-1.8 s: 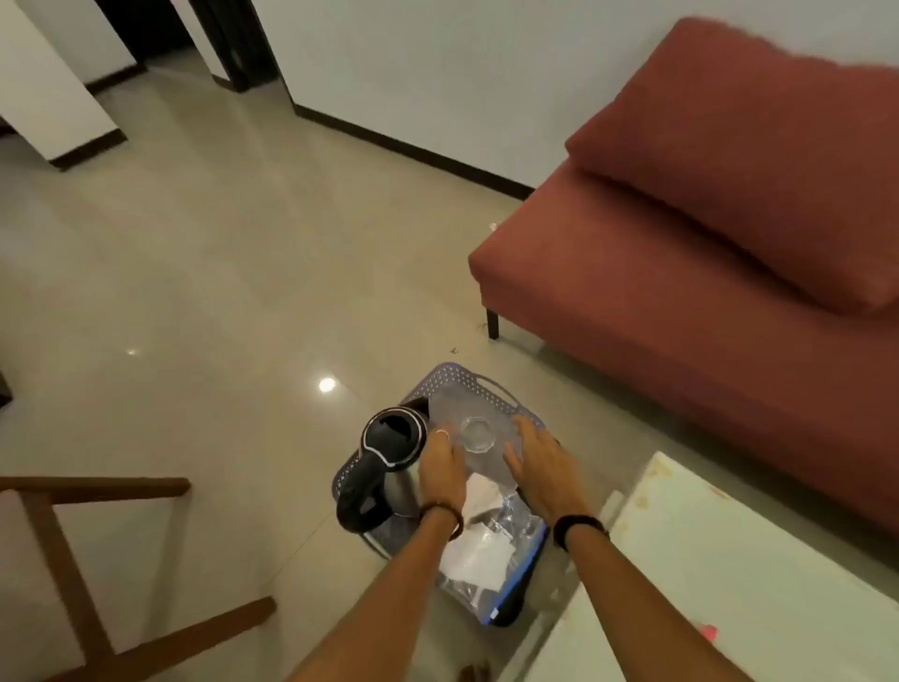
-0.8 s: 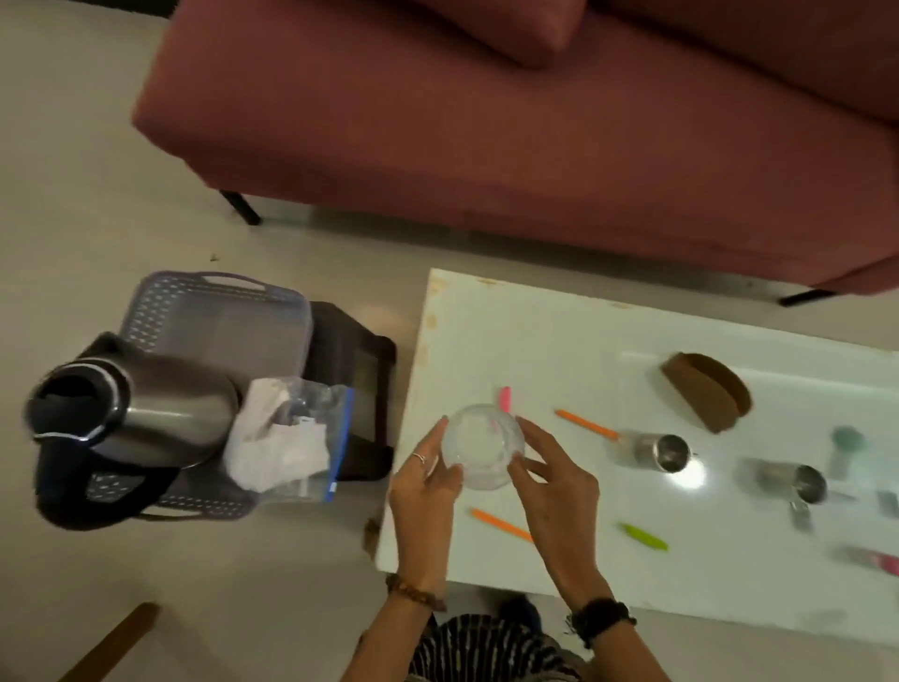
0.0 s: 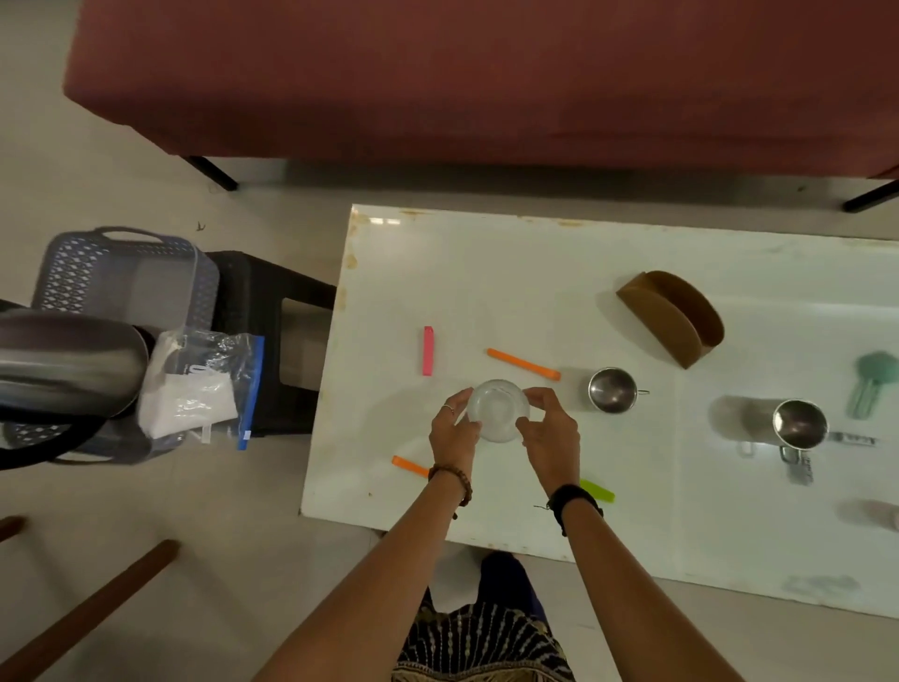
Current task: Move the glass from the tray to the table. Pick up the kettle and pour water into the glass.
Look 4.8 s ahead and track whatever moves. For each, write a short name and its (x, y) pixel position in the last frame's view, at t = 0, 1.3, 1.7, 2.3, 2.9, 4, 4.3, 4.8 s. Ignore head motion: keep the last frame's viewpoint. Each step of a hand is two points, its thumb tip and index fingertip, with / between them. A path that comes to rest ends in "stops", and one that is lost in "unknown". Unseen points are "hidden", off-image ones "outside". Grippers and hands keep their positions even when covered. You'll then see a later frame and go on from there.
steel kettle with black handle: (63, 373) (61, 351) (69, 402) (548, 516) (578, 514) (584, 500) (589, 499) (595, 501)
left hand: (480, 429)/(472, 393) (21, 446)/(17, 427) (52, 479)/(31, 448) (461, 457)/(438, 390) (495, 444)/(480, 381) stops
right hand: (521, 423)/(522, 397) outside outside (528, 589)/(563, 628) (561, 538)/(588, 563) (548, 497)/(566, 493) (551, 495)/(565, 487) (552, 494)/(566, 486)

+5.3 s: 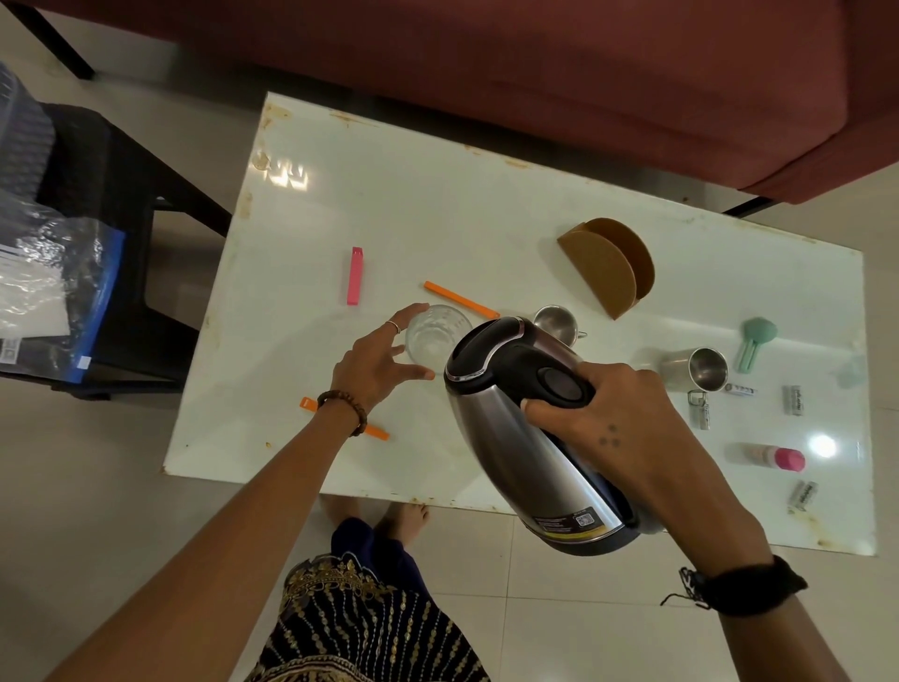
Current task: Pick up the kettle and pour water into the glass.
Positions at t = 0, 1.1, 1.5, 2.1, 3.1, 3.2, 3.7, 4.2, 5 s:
steel kettle with black handle: (538, 432) (534, 438) (539, 438) (534, 436) (535, 438) (533, 437) (533, 437) (534, 440) (542, 449)
right hand: (524, 395)/(543, 391) (517, 391)/(536, 392) (517, 389)/(536, 394) (511, 389)/(533, 394) (509, 388)/(533, 394) (509, 387)/(532, 395) (509, 386)/(530, 389) (507, 385)/(529, 391) (515, 394)/(545, 408)

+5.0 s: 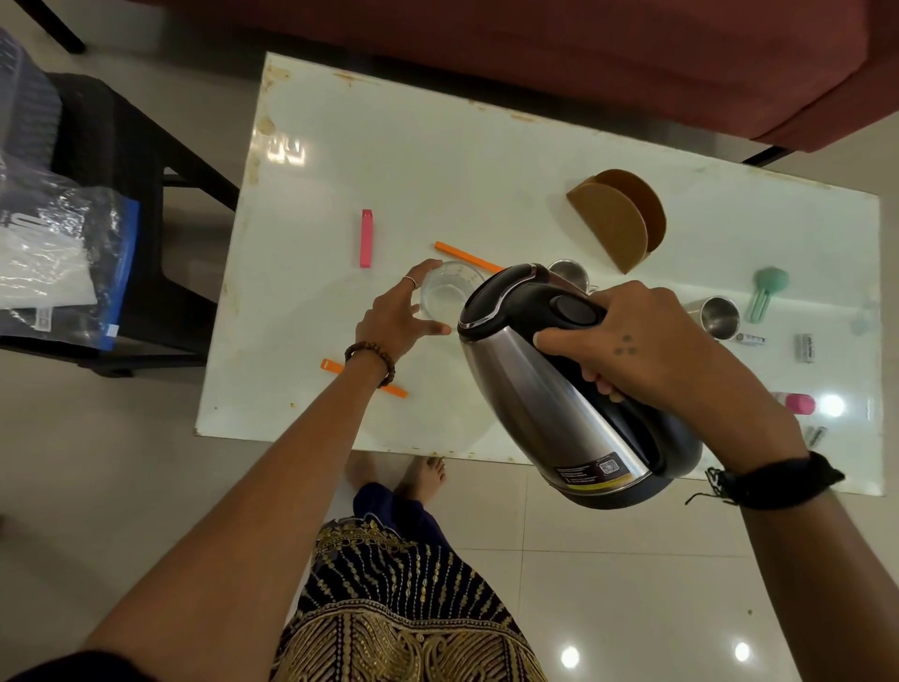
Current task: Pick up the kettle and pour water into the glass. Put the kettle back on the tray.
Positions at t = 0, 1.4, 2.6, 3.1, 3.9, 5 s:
clear drinking glass: (448, 293) (445, 292) (445, 293) (422, 301) stops
steel kettle with black handle: (563, 384) (559, 384) (544, 377) (466, 362) hidden outside
left hand: (452, 331)/(435, 271) (450, 331)/(438, 265) (449, 330)/(437, 264) (422, 313)/(406, 262) outside outside
right hand: (536, 332)/(565, 345) (524, 327)/(549, 328) (518, 321)/(542, 325) (484, 368)/(527, 385) outside outside

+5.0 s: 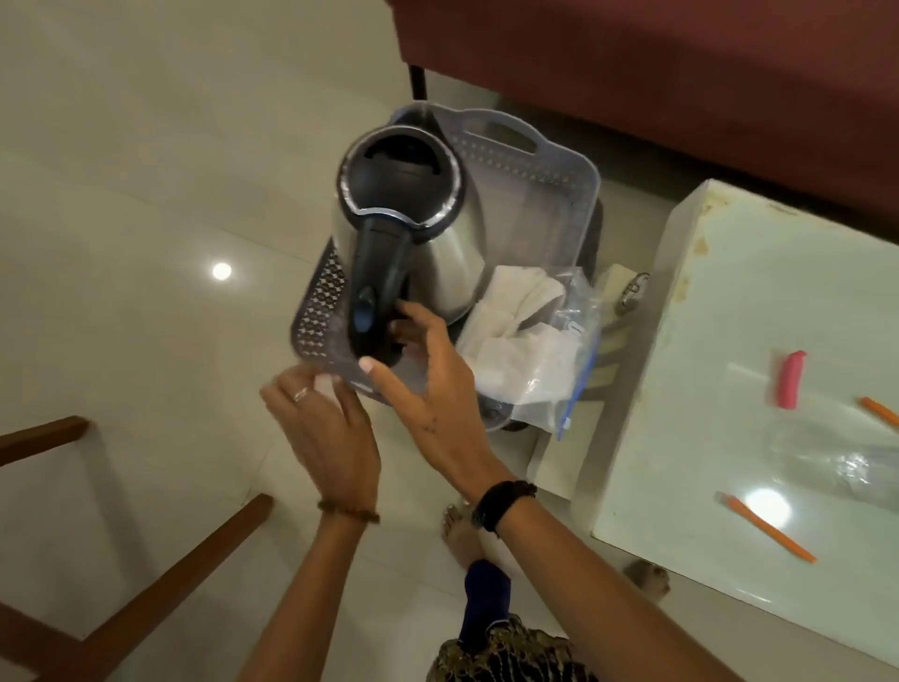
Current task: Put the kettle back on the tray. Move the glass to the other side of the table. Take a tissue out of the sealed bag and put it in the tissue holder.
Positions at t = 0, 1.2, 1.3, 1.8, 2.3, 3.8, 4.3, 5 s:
clear drinking glass: (863, 474) outside outside outside outside outside stops
steel kettle with black handle: (407, 232) hidden hidden hidden hidden (352, 251) stops
clear zip bag with blue seal: (531, 345) (531, 345) (531, 345) (531, 345) (531, 345) (531, 345) (531, 345) (886, 429)
left hand: (337, 375)/(317, 359) outside outside outside outside outside (503, 429)/(556, 356) outside
right hand: (364, 359)/(391, 302) outside outside outside outside outside (616, 418)/(582, 356) outside

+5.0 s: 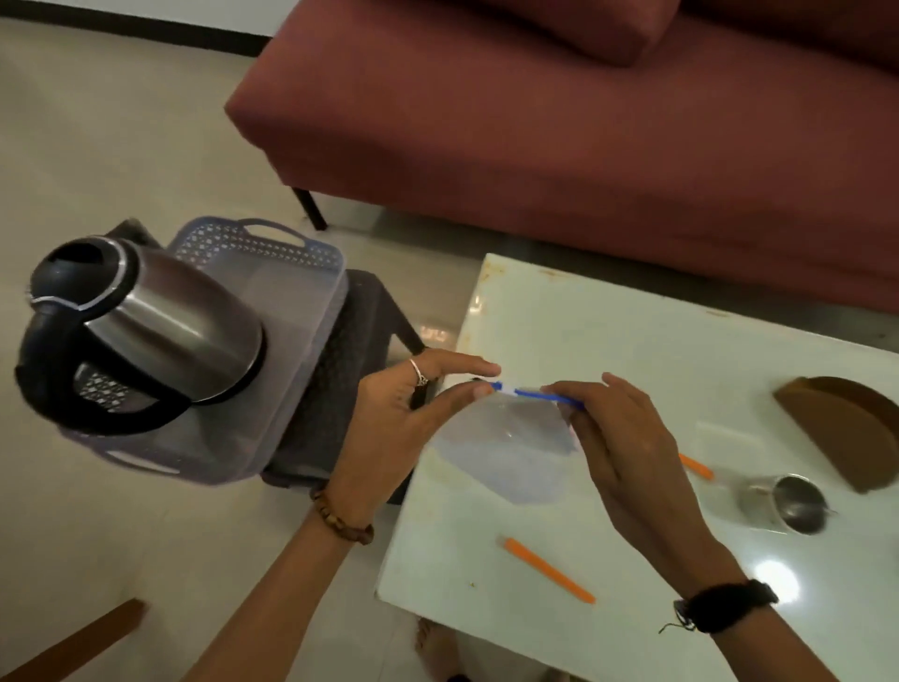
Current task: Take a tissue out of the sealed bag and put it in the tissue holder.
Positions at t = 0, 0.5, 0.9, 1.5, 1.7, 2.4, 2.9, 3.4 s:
clear zip bag with blue seal: (506, 440) (671, 495) (693, 490) (715, 495) (698, 500) (749, 525) (744, 536) (562, 503)
white folded tissue: hidden hidden hidden hidden hidden hidden (767, 554) (765, 572)
left hand: (494, 387)/(503, 363) (692, 447)/(717, 452) (681, 409)/(660, 387) (747, 510)/(745, 497) (717, 513)/(738, 500) (772, 540)/(771, 529) (639, 491)/(644, 490) (519, 465)/(496, 457)
right hand: (580, 405)/(545, 395) (721, 476)/(718, 467) (798, 561)/(822, 574) (767, 529)/(781, 515) (768, 538)/(781, 523) (757, 532)/(755, 497) (840, 549)/(801, 527) (793, 563)/(812, 590)

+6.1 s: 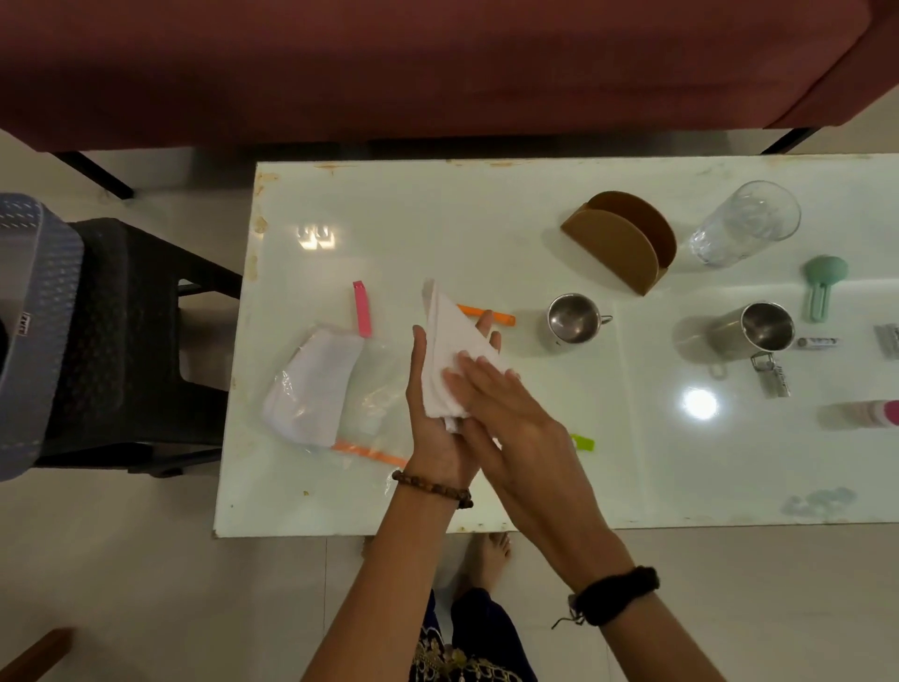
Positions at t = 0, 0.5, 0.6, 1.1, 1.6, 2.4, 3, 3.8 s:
white folded tissue: (455, 354) (479, 354) (475, 345) (532, 335) (670, 220) (641, 218) (661, 236) (661, 236)
brown semicircular tissue holder: (621, 239) (621, 239) (621, 239) (621, 239) (621, 239) (621, 239) (646, 224) (673, 218)
right hand: (466, 414)/(445, 369) (486, 405)/(464, 359) (464, 401)/(457, 353) (562, 305)/(539, 312) (699, 243)/(701, 236) (683, 233)/(700, 208) (706, 233)/(678, 221) (718, 291)/(706, 285)

